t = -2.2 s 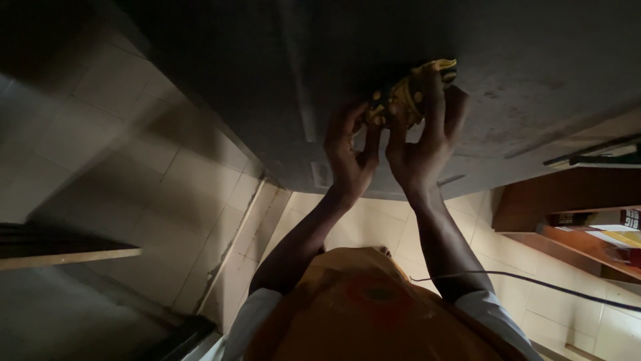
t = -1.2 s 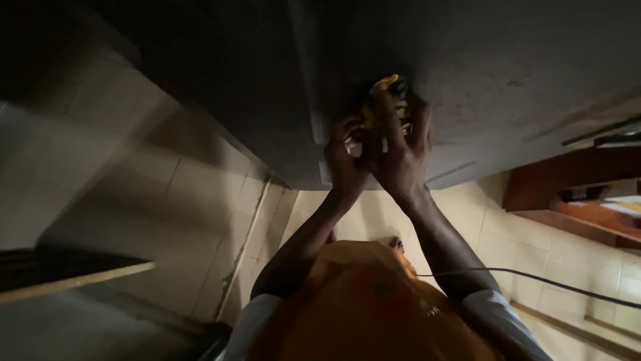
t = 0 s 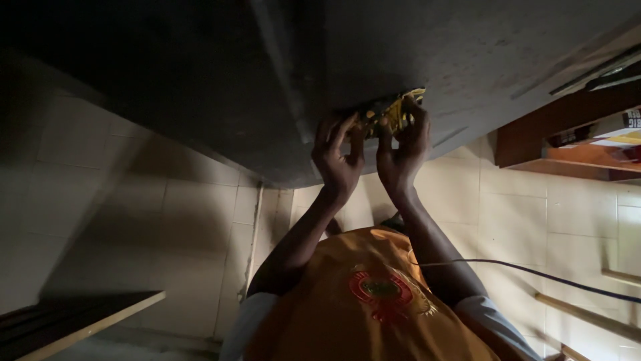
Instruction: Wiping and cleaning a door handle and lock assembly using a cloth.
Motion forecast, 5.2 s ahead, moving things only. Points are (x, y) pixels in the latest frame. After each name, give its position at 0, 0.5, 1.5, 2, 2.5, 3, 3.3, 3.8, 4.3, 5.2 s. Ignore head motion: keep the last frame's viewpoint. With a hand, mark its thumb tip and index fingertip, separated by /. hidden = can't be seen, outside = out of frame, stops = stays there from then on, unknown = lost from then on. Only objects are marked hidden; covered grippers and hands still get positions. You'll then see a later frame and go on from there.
yellow and dark green patterned cloth: (388, 113) (383, 123) (348, 132) (347, 125) (353, 107) (350, 91) (355, 85) (384, 71) (422, 69) (407, 96)
left hand: (356, 130)/(353, 114) (360, 134)/(351, 121) (333, 145)/(320, 136) (326, 134)/(314, 127) (326, 122)/(314, 109) (346, 117)/(308, 91) (342, 108)/(312, 84) (358, 95)/(332, 70) (396, 93)/(375, 64) (389, 111)/(372, 94)
right hand: (386, 120)/(407, 99) (383, 128)/(400, 111) (348, 137)/(362, 125) (345, 131)/(358, 114) (349, 114)/(370, 94) (353, 111)/(375, 73) (353, 106)/(379, 60) (376, 95)/(415, 43) (415, 87)/(453, 47) (403, 109)/(433, 78)

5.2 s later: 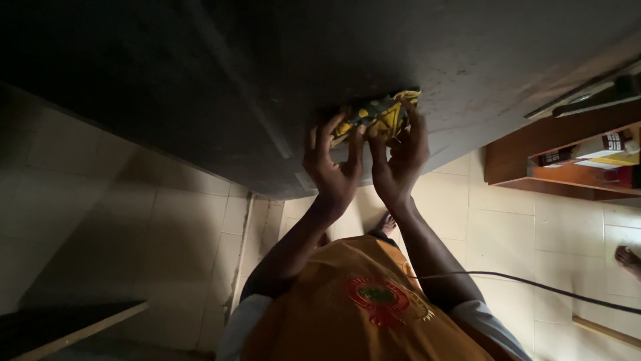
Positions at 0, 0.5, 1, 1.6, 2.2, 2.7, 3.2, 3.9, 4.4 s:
yellow and dark green patterned cloth: (378, 116) (369, 128) (364, 139) (358, 141) (342, 145) (328, 146) (324, 139) (323, 122) (351, 110)
left hand: (361, 130)/(344, 114) (355, 139)/(340, 126) (353, 152)/(335, 139) (347, 155)/(331, 143) (330, 157)/(314, 146) (315, 156)/(298, 147) (310, 149)/(294, 138) (306, 133)/(286, 117) (334, 123)/(313, 106)
right hand: (375, 128)/(403, 100) (367, 139)/(391, 114) (364, 147)/(384, 125) (359, 152)/(377, 129) (340, 154)/(359, 131) (327, 155)/(344, 134) (324, 149)/(344, 125) (325, 132)/(348, 107) (349, 124)/(377, 97)

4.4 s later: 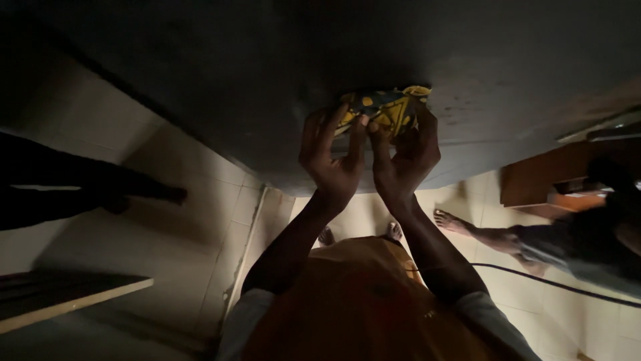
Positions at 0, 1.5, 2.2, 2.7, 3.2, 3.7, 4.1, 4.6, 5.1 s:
yellow and dark green patterned cloth: (383, 109) (573, 88) (611, 80) outside outside outside outside outside outside
left hand: (364, 120)/(347, 101) (541, 103)/(535, 82) (575, 94)/(570, 76) (611, 91)/(612, 66) outside outside outside outside outside
right hand: (377, 123)/(409, 99) (553, 104)/(609, 68) (588, 97)/outside (638, 89)/outside outside outside outside outside outside

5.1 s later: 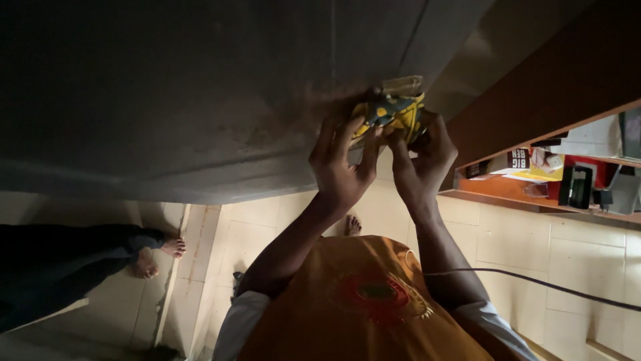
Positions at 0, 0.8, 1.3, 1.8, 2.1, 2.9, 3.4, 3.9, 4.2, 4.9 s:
yellow and dark green patterned cloth: (390, 116) (384, 109) (377, 124) (370, 129) (386, 121) (382, 111) (395, 109) (391, 119) (385, 131) (324, 158)
left hand: (376, 128)/(365, 112) (350, 152)/(347, 144) (352, 156)/(345, 145) (352, 153)/(348, 149) (352, 154)/(349, 131) (355, 149)/(350, 132) (353, 152)/(351, 131) (350, 154)/(352, 131) (353, 148)/(349, 133) (329, 165)/(323, 121)
right hand: (393, 129)/(407, 118) (384, 116)/(403, 93) (370, 141)/(397, 108) (368, 140)/(386, 117) (383, 130)/(410, 110) (389, 118)/(404, 98) (397, 114)/(426, 95) (394, 130)/(409, 114) (384, 144)/(401, 125) (338, 178)/(341, 149)

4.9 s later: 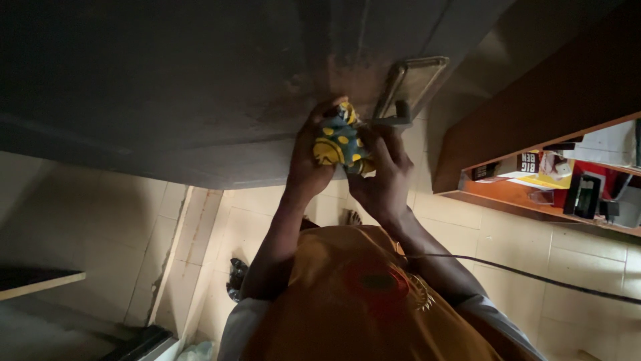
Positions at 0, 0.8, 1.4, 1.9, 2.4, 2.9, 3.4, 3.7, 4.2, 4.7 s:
yellow and dark green patterned cloth: (340, 139) (388, 128) (399, 111) (434, 91) (422, 105) (425, 111) (411, 120) (407, 123) (383, 138) (393, 139)
left hand: (344, 149)/(343, 101) (355, 156)/(356, 108) (370, 142)/(365, 113) (377, 129)/(370, 107) (375, 137)/(388, 115) (375, 137)/(384, 112) (372, 138)/(362, 110) (375, 136)/(362, 110) stops
right hand: (353, 162)/(359, 130) (391, 138)/(409, 121) (395, 125)/(418, 96) (428, 99)/(485, 76) (419, 117)/(447, 92) (403, 125)/(429, 106) (381, 134)/(415, 114) (378, 136)/(397, 118) (366, 140)/(388, 119) (383, 141)/(404, 129)

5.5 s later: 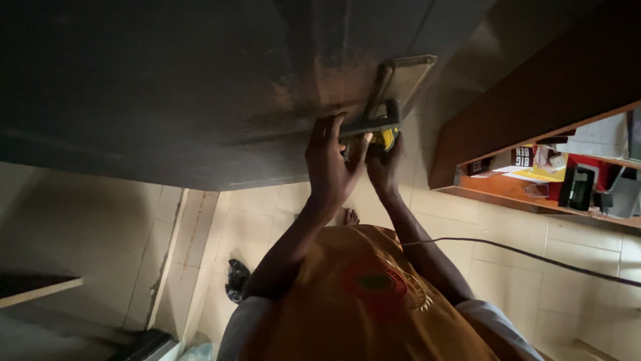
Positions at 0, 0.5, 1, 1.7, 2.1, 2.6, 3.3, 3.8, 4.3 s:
yellow and dark green patterned cloth: (385, 138) (375, 140) (411, 123) (379, 130) (334, 137) (345, 125) (285, 98) (269, 93) (205, 97)
left hand: (369, 134)/(345, 112) (363, 136)/(340, 113) (355, 134)/(342, 117) (340, 137)/(334, 117) (305, 134)/(321, 118) (313, 145)/(325, 121) (282, 156)/(244, 137) (261, 144)/(239, 126) (211, 141)/(184, 118)
right hand: (372, 141)/(382, 127) (363, 144)/(374, 129) (399, 133)/(435, 106) (371, 138)/(396, 103) (324, 163)/(349, 111) (348, 147)/(365, 94) (294, 122)/(306, 74) (267, 110)/(273, 78) (214, 129)/(189, 87)

